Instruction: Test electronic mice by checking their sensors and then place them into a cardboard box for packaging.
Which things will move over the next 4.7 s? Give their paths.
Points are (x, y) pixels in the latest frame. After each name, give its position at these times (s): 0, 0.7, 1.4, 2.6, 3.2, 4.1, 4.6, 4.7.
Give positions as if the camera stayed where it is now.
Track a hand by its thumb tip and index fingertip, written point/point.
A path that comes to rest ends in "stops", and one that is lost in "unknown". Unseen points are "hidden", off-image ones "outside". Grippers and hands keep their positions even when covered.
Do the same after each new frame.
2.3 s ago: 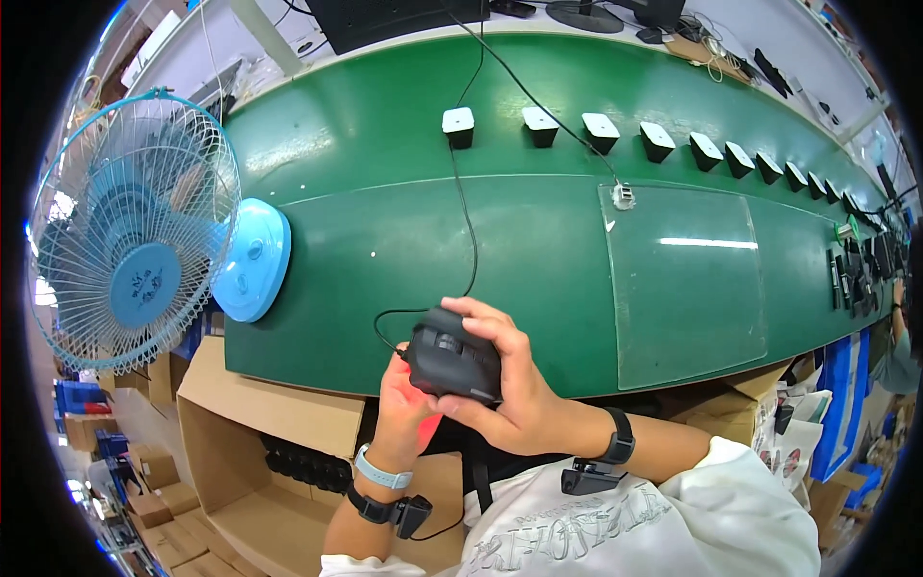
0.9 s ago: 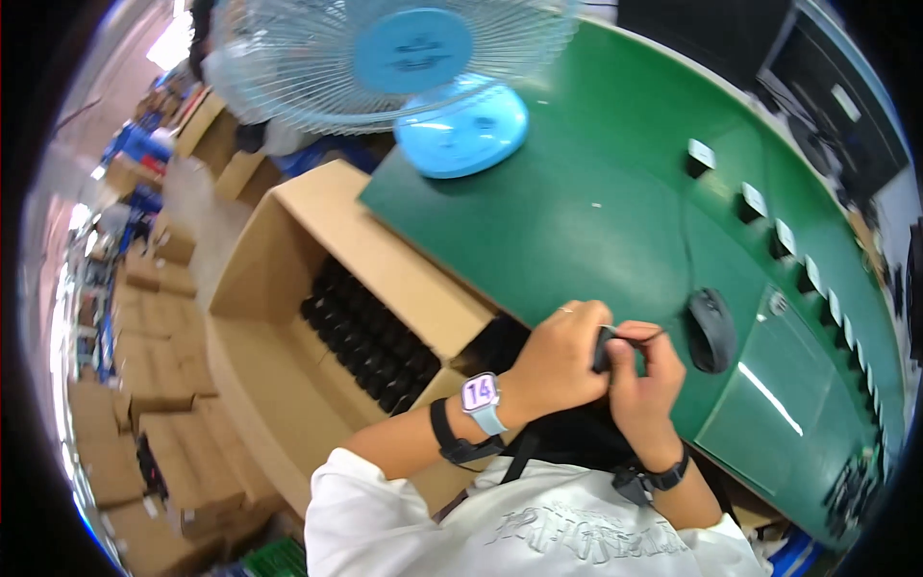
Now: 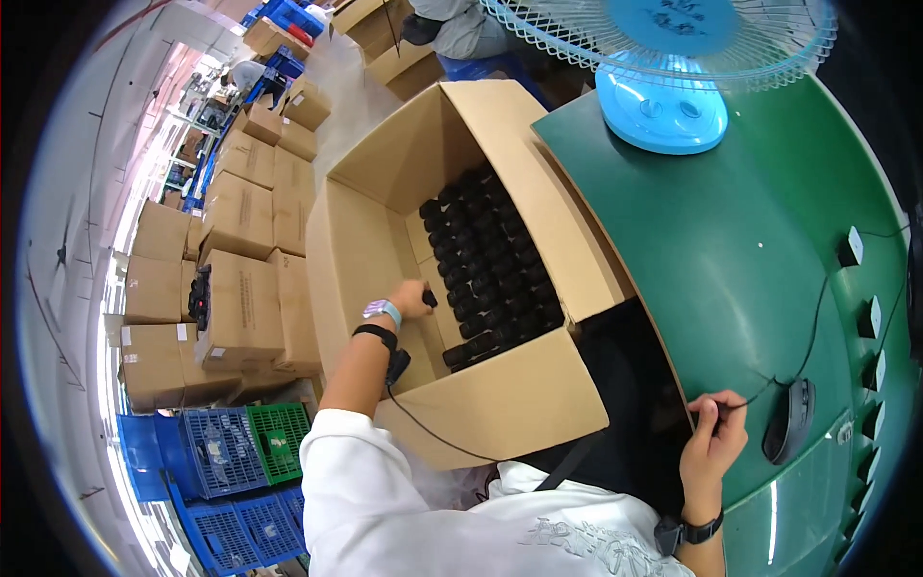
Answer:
black wireless mouse: (789, 420) (789, 420) (789, 420) (795, 407) (741, 367) (787, 420) stops
black charging cable: (753, 398) (785, 324) (805, 236) (749, 320) (721, 284) (740, 334) (741, 383) (748, 385)
black mouse charging dock: (851, 247) (851, 247) (779, 290) (681, 351) (701, 368) (681, 372) (674, 390) (672, 395)
left hand: (429, 310)/(426, 291) (440, 340)/(439, 332) (697, 370)/(718, 327) (694, 394)/(706, 360) (693, 386)/(707, 333) (692, 415)/(690, 384) (681, 409)/(688, 384) (679, 412)/(687, 388)
right hand: (710, 398)/(708, 399) (711, 404)/(711, 406) (771, 289)/(776, 279) (770, 406)/(811, 392) (736, 377)/(765, 342) (766, 428)/(800, 407) (674, 402)/(702, 399) (675, 403)/(700, 401)

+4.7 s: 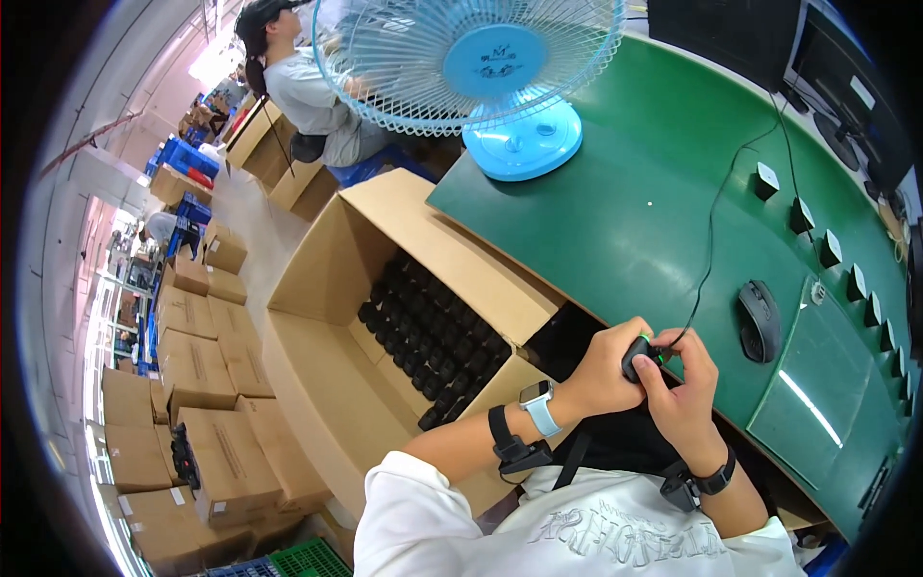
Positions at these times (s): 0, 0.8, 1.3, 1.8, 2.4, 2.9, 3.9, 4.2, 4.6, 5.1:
black wireless mouse: (759, 320) (759, 320) (759, 320) (759, 320) (759, 320) (759, 320) (688, 319) (686, 325) (739, 313) (742, 317)
black charging cable: (694, 310) (734, 206) (744, 169) (742, 212) (731, 327) (709, 323) (620, 264) (616, 265) (646, 285) (759, 248)
black mouse charging dock: (637, 359) (365, 332) (418, 400) hidden hidden hidden hidden hidden hidden hidden
black mouse charging dock: (766, 180) (758, 193) (781, 171) (770, 250) (662, 363) (640, 357) (644, 344) (632, 332) (621, 354) (536, 318)
left hand: (652, 369)/(646, 345) (382, 341)/(362, 328) (416, 411)/(412, 401) (409, 403)/(403, 398) (669, 406)/(679, 350) (660, 388)/(654, 352) (648, 372)/(643, 311) (643, 366)/(644, 308) (636, 378)/(630, 344) (539, 326)/(529, 304)
right hand: (640, 361)/(661, 347) (746, 165)/(755, 158) (769, 168)/(769, 162) (775, 264)/(771, 259) (698, 356)/(689, 356) (661, 342)/(661, 341) (672, 338)/(698, 285) (649, 355)/(707, 292) (720, 336)/(742, 302) (724, 270)/(732, 266)

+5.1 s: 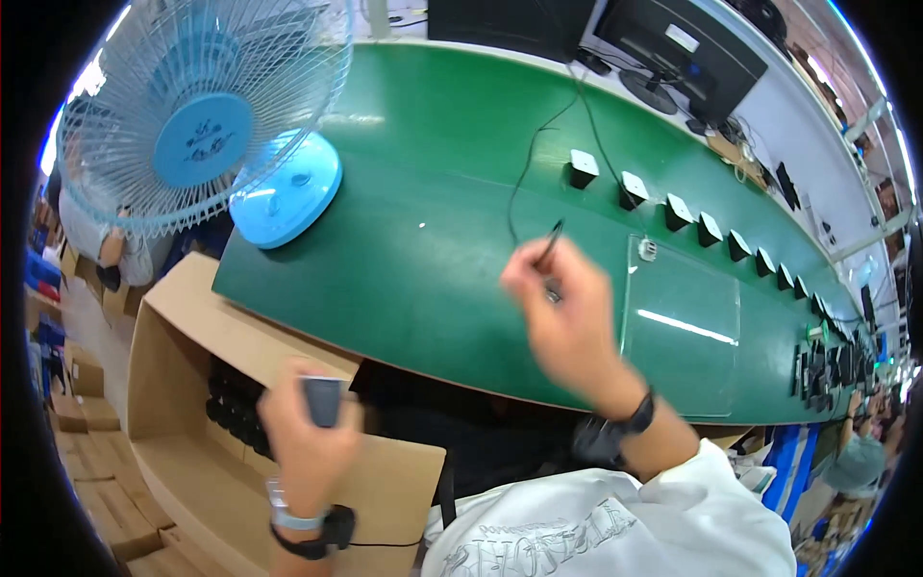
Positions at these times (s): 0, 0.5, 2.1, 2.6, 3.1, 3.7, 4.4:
black wireless mouse: (552, 290) (552, 290) (552, 290) (552, 290) (559, 308) (480, 350) (481, 369)
black charging cable: (552, 239) (556, 154) (519, 350) (500, 338) (413, 295) (398, 300) (394, 320)
black mouse charging dock: (322, 400) (247, 465) hidden hidden hidden hidden hidden
black mouse charging dock: (583, 169) (593, 161) (477, 415) (458, 404) (453, 376) (440, 370) (433, 384)
left hand: (336, 400)/(314, 385) (253, 465)/(234, 455) (506, 443)/(503, 376) (494, 422)/(473, 361) (432, 364)/(467, 345) (453, 394)/(445, 344) (459, 416)/(444, 353)
right hand: (514, 278)/(523, 270) (588, 163)/(591, 157) (499, 393)/(495, 392) (466, 384)/(469, 381) (552, 328)/(569, 279) (462, 388)/(496, 315) (457, 412)/(494, 339)

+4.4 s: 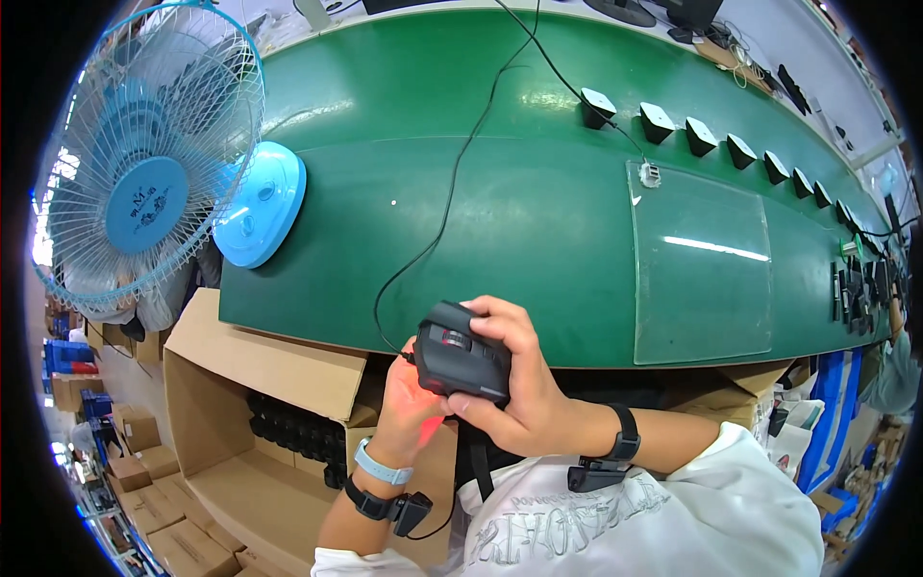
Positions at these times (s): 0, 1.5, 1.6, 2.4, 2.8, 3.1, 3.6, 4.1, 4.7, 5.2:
black wireless mouse: (464, 353) (567, 251) stops
black charging cable: (376, 313) (454, 237) (464, 228) (540, 151) (540, 158) (548, 160) (554, 161) (527, 163) (501, 125) (476, 353)
black mouse charging dock: (427, 372) (265, 449) (273, 453) hidden hidden hidden hidden hidden hidden hidden
black mouse charging dock: (597, 108) (597, 108) (597, 108) (597, 108) (597, 108) (597, 108) (597, 108) (567, 113) (502, 198) (488, 355)
left hand: (459, 402)/(440, 334) (272, 451)/(255, 451) (282, 455)/(263, 454) (323, 475)/(317, 467) (323, 470)/(319, 466) (326, 474)/(320, 470) (343, 488)/(340, 482) (339, 487)/(323, 481) (324, 425)/(313, 417) (519, 371)/(514, 295)
right hand: (454, 399)/(475, 316) (474, 305)/(478, 303) (485, 294)/(490, 292) (589, 192)/(587, 195) (592, 197)/(588, 200) (600, 199)/(595, 202) (597, 193)/(597, 199) (541, 117)/(550, 109) (519, 231)/(528, 213) (505, 384)/(488, 359)

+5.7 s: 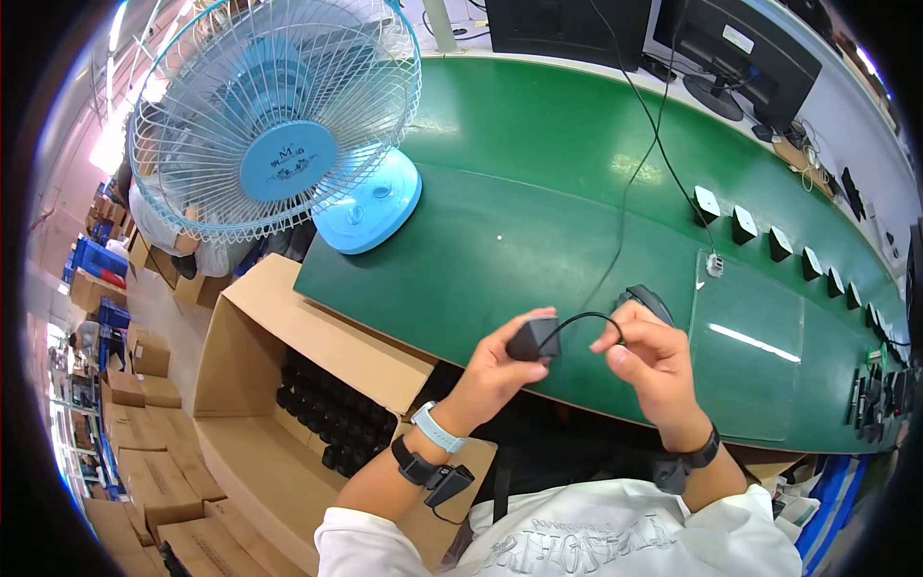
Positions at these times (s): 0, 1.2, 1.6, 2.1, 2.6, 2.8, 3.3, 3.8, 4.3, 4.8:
black wireless mouse: (645, 304) (640, 317) (606, 332) (584, 356) (646, 328) stops
black charging cable: (591, 314) (534, 286) (516, 296) (521, 286) (546, 310) (578, 322) (558, 256) (672, 238) (649, 168) (687, 205)
black mouse charging dock: (534, 340) (549, 363) (563, 365) (541, 360) (530, 379) (543, 379) (471, 333) (363, 395) (284, 438) (323, 445)
black mouse charging dock: (705, 206) (705, 206) (705, 206) (705, 206) (705, 206) (705, 206) (705, 206) (705, 206) (705, 188) (754, 221)
left hand: (542, 367)/(552, 314) (532, 343)/(571, 335) (566, 381)/(554, 334) (551, 377)/(555, 328) (563, 392)/(543, 379) (564, 384)/(548, 369) (409, 381)/(391, 363) (390, 381)/(357, 383) (291, 438)/(276, 434) (320, 451)/(315, 443)
right hand: (603, 357)/(594, 348) (621, 337)/(644, 288) (608, 337)/(617, 294) (562, 396)/(620, 321) (585, 378)/(608, 338) (541, 381)/(557, 359) (504, 319)/(507, 315) (689, 210)/(685, 220) (704, 173)/(704, 175) (759, 205)/(750, 192)

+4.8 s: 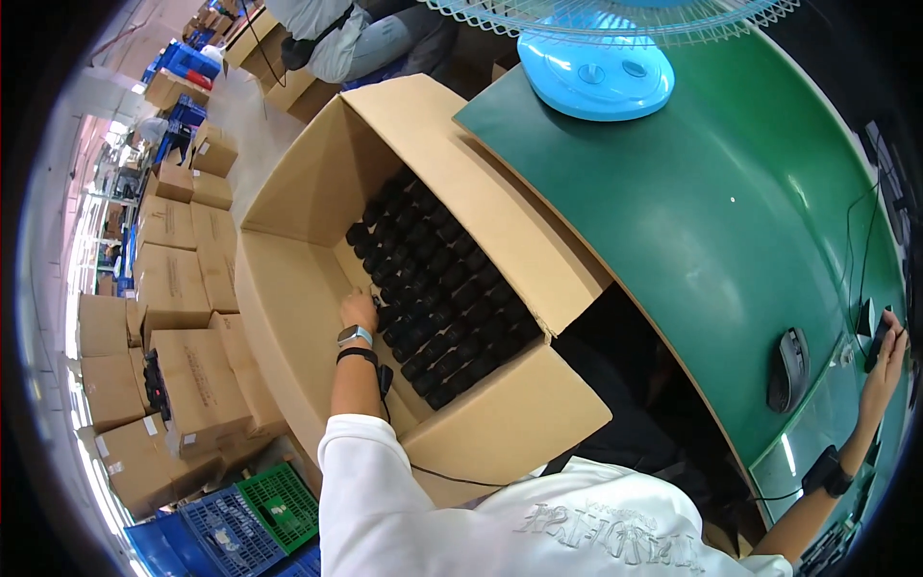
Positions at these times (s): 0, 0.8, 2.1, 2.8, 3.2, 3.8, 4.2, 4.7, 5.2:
black wireless mouse: (787, 369) (787, 369) (787, 369) (787, 369) (787, 359) (762, 360) (776, 364) (789, 378) (789, 378)
black charging cable: (845, 281) hidden (781, 375) (779, 368) (766, 278) (732, 270) (740, 246) (774, 384) (697, 367)
black mouse charging dock: (878, 340) (844, 376) (711, 400) (709, 385) (729, 352) (721, 349) (706, 341) (724, 391) (620, 420)
left hand: (369, 305)/(367, 294) (360, 273)/(360, 271) (716, 438)/(717, 394) (720, 423)/(719, 381) (726, 337)/(743, 317) (724, 393)/(730, 319) (709, 376)/(718, 323) (712, 397)/(727, 372) (596, 413)/(595, 399)
right hand: (890, 333)/(888, 315) (886, 400)/(868, 387) (739, 398)/(738, 391) (738, 382)/(735, 376) (772, 375)/(811, 343) (740, 384)/(793, 337) (757, 388)/(797, 355) (725, 396)/(742, 382) (635, 398)/(640, 388)

